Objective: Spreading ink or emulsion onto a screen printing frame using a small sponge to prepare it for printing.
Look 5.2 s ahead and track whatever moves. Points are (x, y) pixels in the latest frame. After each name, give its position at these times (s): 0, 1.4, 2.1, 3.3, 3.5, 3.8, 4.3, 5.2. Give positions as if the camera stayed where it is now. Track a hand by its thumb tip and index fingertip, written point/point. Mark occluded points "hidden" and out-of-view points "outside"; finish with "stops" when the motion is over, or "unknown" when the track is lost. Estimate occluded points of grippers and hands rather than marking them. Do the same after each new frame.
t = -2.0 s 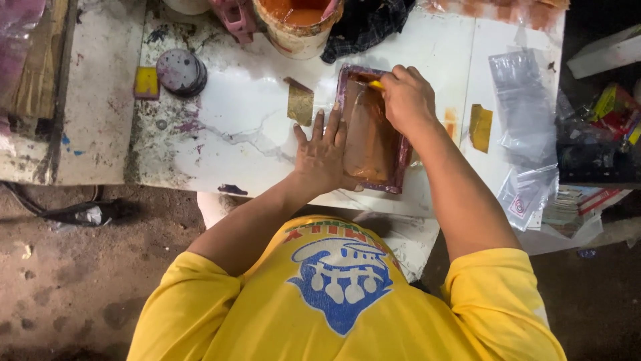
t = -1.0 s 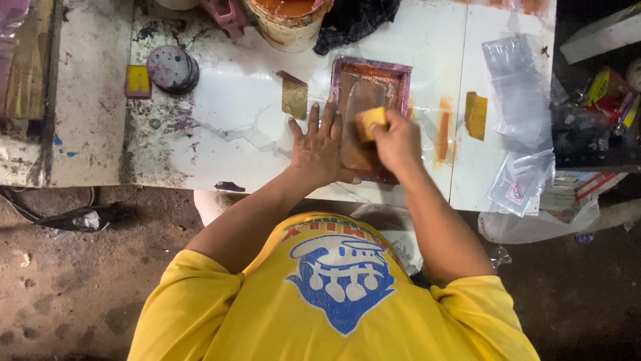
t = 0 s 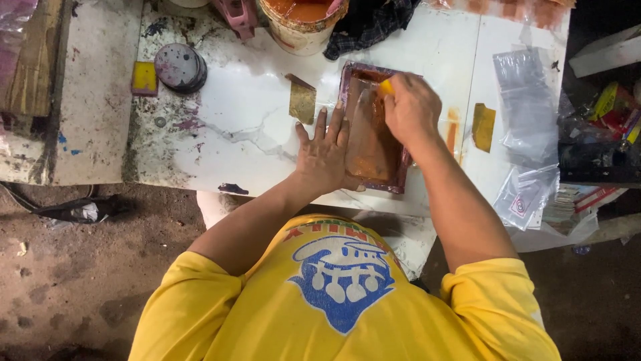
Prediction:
small yellow sponge with orange ink: (385, 88) (386, 133) (389, 89) (365, 89) (366, 79) (362, 85) (346, 162) (383, 144)
left hand: (362, 188)/(346, 122) (360, 189)/(346, 124) (361, 189)/(343, 124) (346, 186)/(344, 120) stops
right hand: (385, 95)/(389, 90) (384, 136)/(388, 130) (385, 92)/(394, 81) (375, 90)/(371, 89) (376, 81)/(375, 84) (368, 86)/(371, 94) (353, 169)/(360, 168) (390, 148)/(388, 148)

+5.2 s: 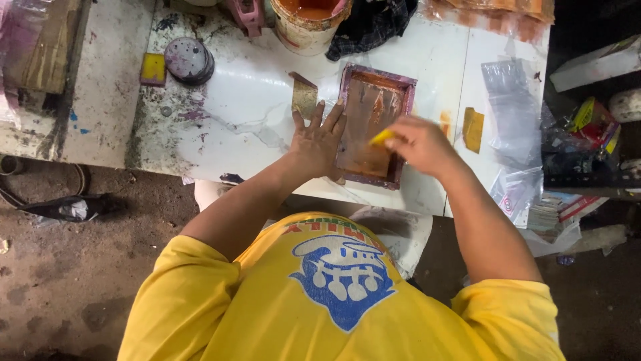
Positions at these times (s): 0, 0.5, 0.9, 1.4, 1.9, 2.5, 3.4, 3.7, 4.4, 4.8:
small yellow sponge with orange ink: (382, 138) (389, 93) (383, 97) (386, 85) (373, 98) (365, 153) (375, 89) (374, 91) (375, 133) (385, 93)
right hand: (388, 142)/(386, 142) (385, 99)/(390, 86) (379, 102)/(384, 88) (392, 88)/(393, 86) (381, 100)/(384, 105) (375, 161)/(374, 154) (380, 95)/(383, 95) (386, 93)/(384, 99) (373, 136)/(377, 134) (383, 99)/(391, 89)

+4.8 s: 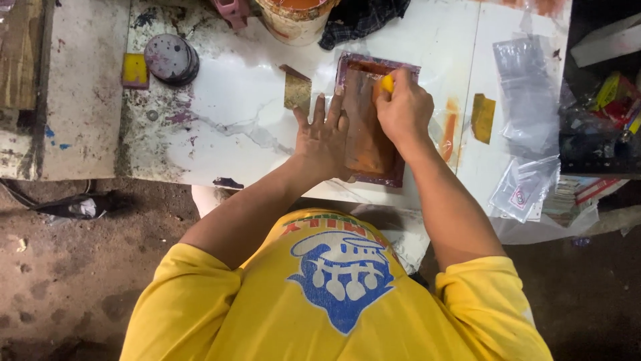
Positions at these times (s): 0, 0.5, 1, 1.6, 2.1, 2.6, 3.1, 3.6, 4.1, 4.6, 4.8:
small yellow sponge with orange ink: (386, 85) (375, 73) (367, 125) (376, 129) (388, 88) (379, 76) (370, 75) (357, 122) (362, 169) (392, 92) (388, 89)
right hand: (384, 92)/(392, 80) (384, 79)/(387, 75) (373, 126)/(378, 131) (373, 133)/(377, 128) (385, 92)/(392, 82) (388, 78)/(391, 76) (381, 76)/(375, 79) (363, 123)/(364, 126) (368, 166)/(375, 167) (393, 94)/(401, 86) (387, 90)/(394, 80)

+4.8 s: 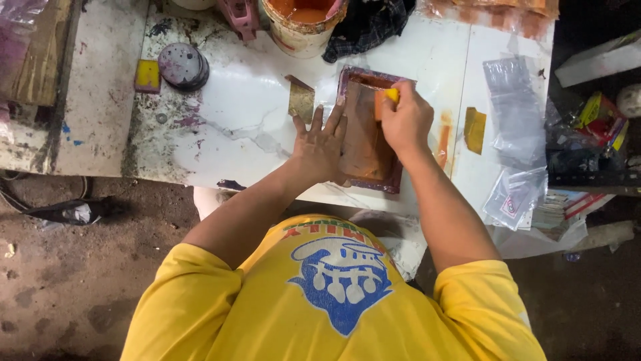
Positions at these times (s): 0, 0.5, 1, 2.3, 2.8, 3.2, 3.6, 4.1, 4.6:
small yellow sponge with orange ink: (388, 98) (379, 94) (381, 92) (389, 103) (383, 101) (379, 88) (367, 124) (361, 169) (400, 106)
right hand: (387, 99)/(393, 90) (381, 96)/(384, 86) (385, 98)/(392, 103) (388, 105)/(394, 101) (382, 104)/(388, 103) (384, 95)/(389, 94) (368, 128)/(374, 132) (363, 171)/(371, 171) (406, 105)/(412, 89)

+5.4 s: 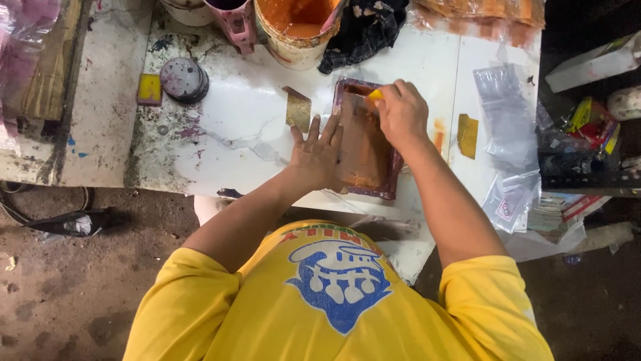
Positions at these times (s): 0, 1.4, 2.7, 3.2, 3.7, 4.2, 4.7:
small yellow sponge with orange ink: (375, 96) (375, 128) (354, 108) (346, 175) (368, 183) (387, 96) (378, 98)
right hand: (377, 100)/(381, 96) (377, 128)/(380, 124) (359, 108)/(361, 111) (353, 178)/(361, 178) (375, 180)/(381, 178) (390, 97)/(396, 99) (381, 101)/(386, 99)

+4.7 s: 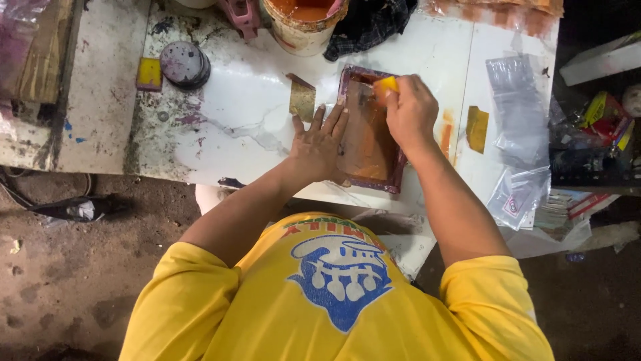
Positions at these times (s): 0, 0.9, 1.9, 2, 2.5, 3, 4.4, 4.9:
small yellow sponge with orange ink: (387, 87) (387, 89) (357, 159) (364, 146) (374, 110) (379, 84) (379, 93) (366, 96)
right hand: (390, 90)/(395, 89) (403, 92)/(399, 92) (358, 163)/(365, 164) (363, 151)/(364, 152) (379, 116)/(384, 117) (392, 86)/(386, 87) (386, 100)/(388, 94) (372, 100)/(374, 102)

